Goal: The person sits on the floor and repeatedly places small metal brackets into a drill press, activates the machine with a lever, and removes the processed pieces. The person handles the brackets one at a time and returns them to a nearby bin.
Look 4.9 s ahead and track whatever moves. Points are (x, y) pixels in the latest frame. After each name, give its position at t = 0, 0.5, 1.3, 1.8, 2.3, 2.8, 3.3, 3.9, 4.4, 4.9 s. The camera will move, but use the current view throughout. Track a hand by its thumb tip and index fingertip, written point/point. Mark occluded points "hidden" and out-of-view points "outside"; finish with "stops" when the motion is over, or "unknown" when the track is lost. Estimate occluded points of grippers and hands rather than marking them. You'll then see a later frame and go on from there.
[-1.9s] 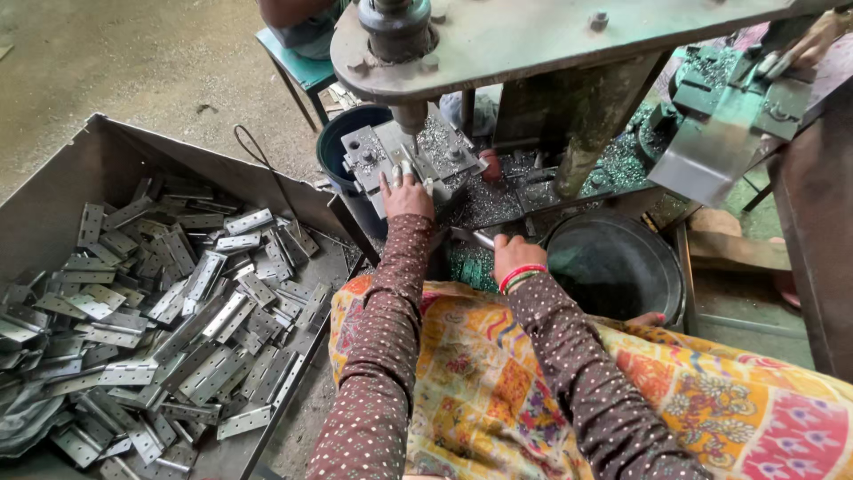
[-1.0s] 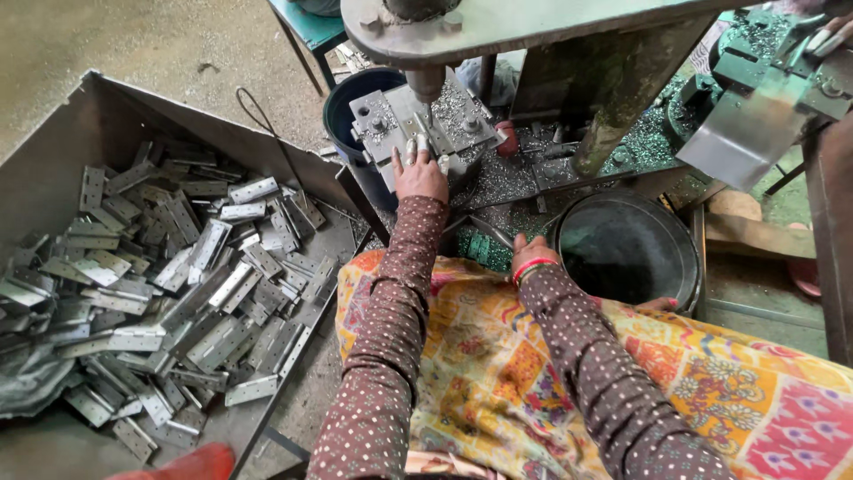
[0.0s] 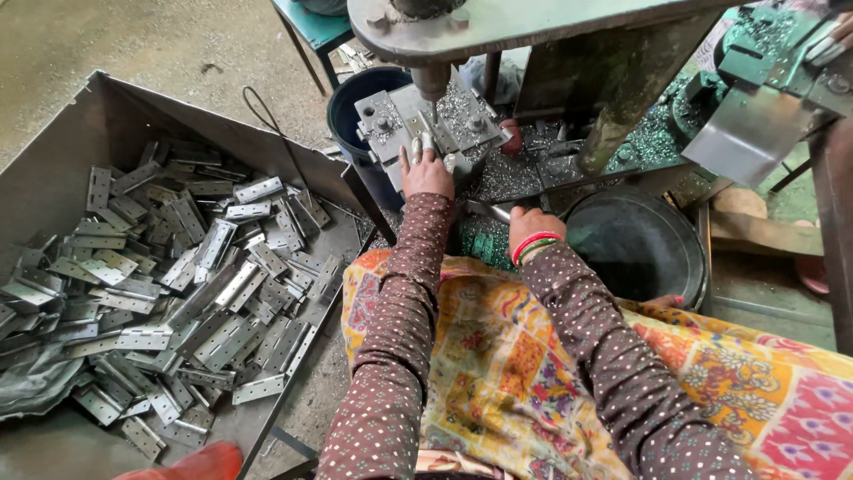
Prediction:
metal drill press lever: (492, 211) (496, 220) (498, 219) (498, 232) (500, 226) (493, 197) (494, 192) (497, 198) (494, 211) (496, 214)
steel hinge bracket: (424, 129) (424, 125) (422, 124) (417, 118) (415, 108) (408, 101) stops
steel hinge bracket: hidden hidden hidden hidden hidden hidden (212, 317) (224, 310) (337, 215) (456, 164)
steel hinge bracket: hidden hidden hidden hidden hidden hidden hidden hidden (341, 221) (466, 149)
left hand: (442, 165)/(440, 166) (444, 159)/(438, 165) (441, 158)/(439, 165) (444, 156)/(437, 165) (438, 141)/(432, 150) (301, 269)/(278, 254) (224, 330)/(222, 317) (237, 317)/(237, 311) (336, 224)/(319, 201) (468, 198)/(449, 184)
right hand: (511, 253)/(526, 221) (522, 255)/(530, 229) (520, 260)/(532, 231) (520, 269)/(528, 242) (516, 273)/(529, 237) (512, 218)/(528, 208) (517, 214)/(530, 203) (518, 222)/(529, 207) (515, 230)/(525, 224) (523, 227)/(524, 226)

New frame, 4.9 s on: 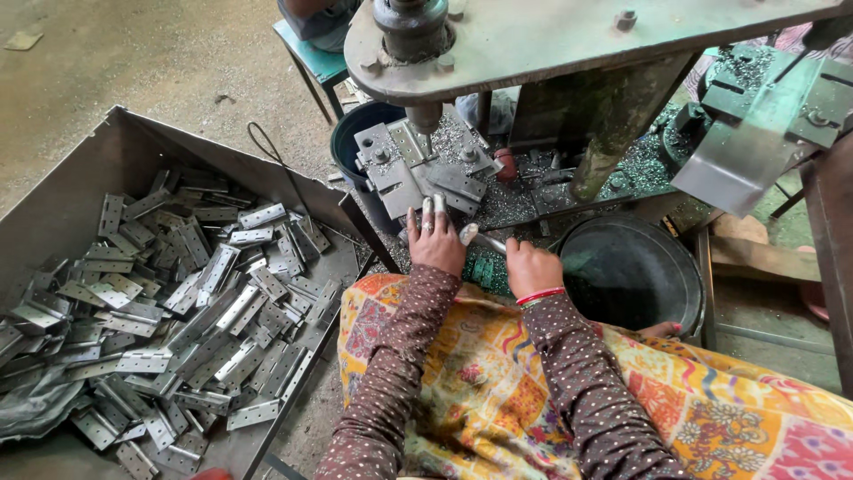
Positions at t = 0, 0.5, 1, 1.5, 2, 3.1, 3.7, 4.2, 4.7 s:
metal drill press lever: (489, 243) (490, 245) (485, 244) (486, 244) (486, 244) (487, 252) (491, 264) (488, 247) (489, 239)
steel hinge bracket: (449, 195) (440, 187) (414, 187) (420, 172) (417, 168) (412, 162) (415, 157) (407, 145) (420, 151)
left hand: (461, 227)/(443, 214) (472, 218)/(479, 183) (446, 216)/(431, 198) (441, 199)/(430, 195) (441, 198)/(434, 201) (440, 191)/(435, 192) (426, 188)/(424, 192) (424, 183)/(422, 186) (438, 187)/(428, 190)
right hand: (516, 255)/(517, 254) (519, 260)/(516, 255) (515, 256)/(515, 257) (512, 258)/(515, 257) (511, 257)/(514, 256) (512, 280)/(520, 261) (514, 295)/(517, 265) (511, 281)/(516, 258) (504, 265)/(517, 252)

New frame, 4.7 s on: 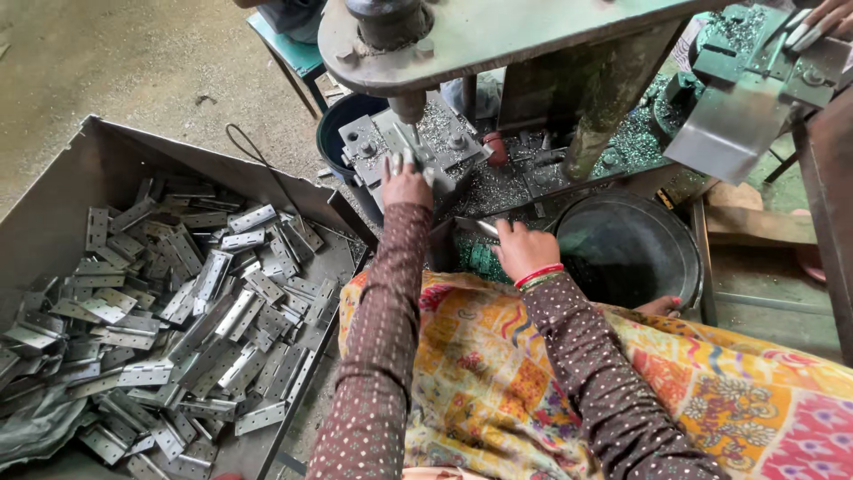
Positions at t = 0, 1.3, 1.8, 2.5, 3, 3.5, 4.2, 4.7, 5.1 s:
metal drill press lever: (481, 227) (480, 229) (478, 232) (478, 233) (484, 245) (485, 249) (480, 242) (481, 244) (486, 251)
steel hinge bracket: (440, 177) (414, 189) (415, 193) (410, 166) (409, 160) (406, 159) (399, 152) (394, 146) (395, 143)
left hand: (427, 177)/(418, 180) (414, 214)/(404, 192) (430, 219)/(399, 202) (423, 190)/(415, 187) (429, 190)/(424, 195) (424, 193)/(419, 191) (420, 182)/(414, 185) (417, 183)/(411, 187) (423, 187)/(420, 183)
right hand: (499, 252)/(510, 238) (500, 246)/(508, 240) (499, 246)/(504, 241) (500, 250)/(504, 241) (514, 266)/(513, 251) (507, 288)/(511, 258) (508, 268)/(511, 246) (508, 268)/(512, 251) (513, 271)/(512, 253)

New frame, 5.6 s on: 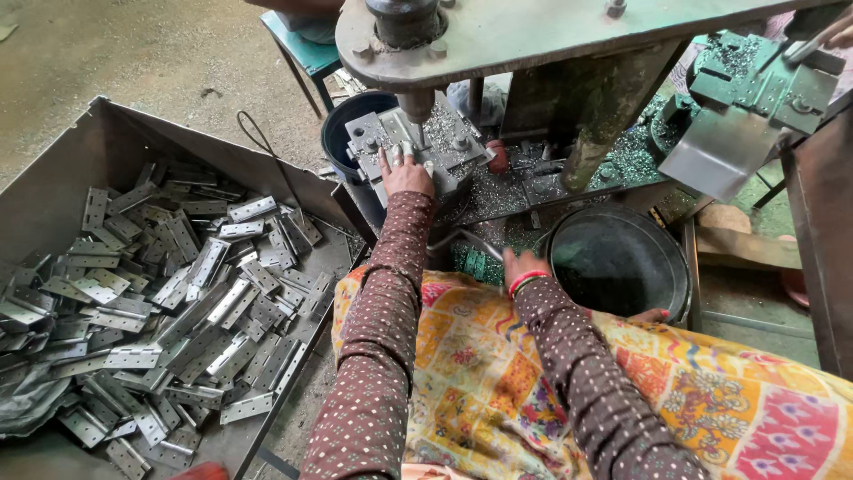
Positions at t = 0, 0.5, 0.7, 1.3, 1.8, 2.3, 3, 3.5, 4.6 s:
metal drill press lever: (484, 245) (489, 226) (478, 214) (479, 219) (474, 225) (474, 231) (481, 251) (479, 236) (479, 239)
steel hinge bracket: hidden hidden hidden (218, 285) (271, 239) (404, 176) (414, 160) (409, 149) (403, 138)
left hand: (425, 173)/(420, 184) (363, 238)/(350, 225) (283, 304)/(263, 287) (231, 294)/(226, 282) (288, 263)/(258, 241) (405, 197)/(392, 173) (428, 193)/(424, 204) (430, 179)/(422, 186) (422, 166)/(412, 179)
right hand: (507, 275)/(512, 251) (503, 248)/(517, 236) (497, 231)/(511, 226) (498, 234)/(507, 227) (496, 242)/(506, 237) (496, 246)/(503, 240) (505, 276)/(508, 257) (506, 257)/(510, 247) (499, 280)/(510, 248)

